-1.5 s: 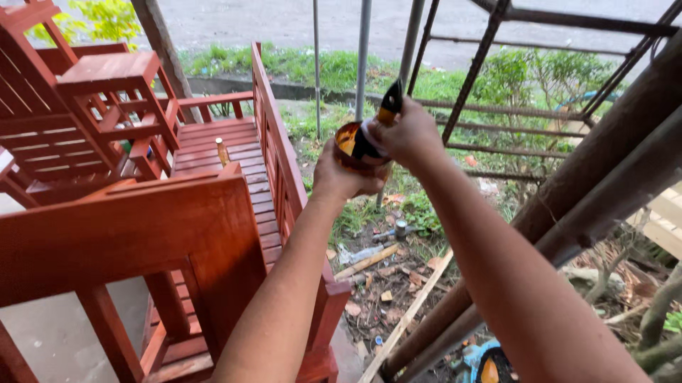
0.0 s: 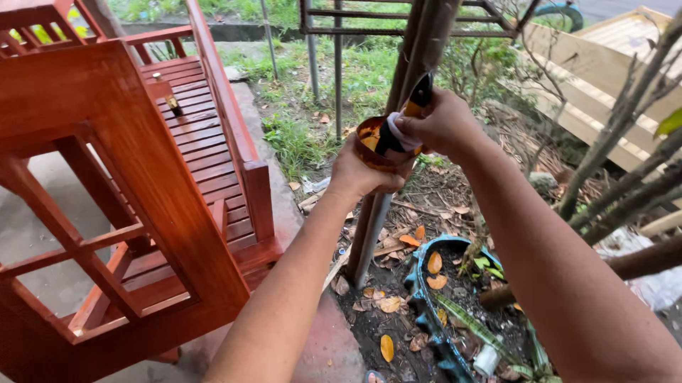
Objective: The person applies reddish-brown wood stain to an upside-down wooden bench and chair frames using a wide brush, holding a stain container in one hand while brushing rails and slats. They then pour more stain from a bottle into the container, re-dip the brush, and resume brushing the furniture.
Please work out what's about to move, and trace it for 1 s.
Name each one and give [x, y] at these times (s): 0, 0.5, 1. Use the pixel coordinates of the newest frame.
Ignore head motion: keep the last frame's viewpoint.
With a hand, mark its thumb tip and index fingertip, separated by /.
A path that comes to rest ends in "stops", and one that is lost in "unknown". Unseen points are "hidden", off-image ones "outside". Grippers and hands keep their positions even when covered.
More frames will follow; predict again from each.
small round stain container: [382, 145] [440, 165] [474, 166]
wide paintbrush with black and yellow handle: [407, 117] [468, 144] [500, 150]
left hand: [401, 181]/[374, 134] [452, 201]/[426, 151] [491, 195]/[458, 155]
right hand: [395, 121]/[410, 114] [458, 145]/[471, 139] [493, 151]/[504, 143]

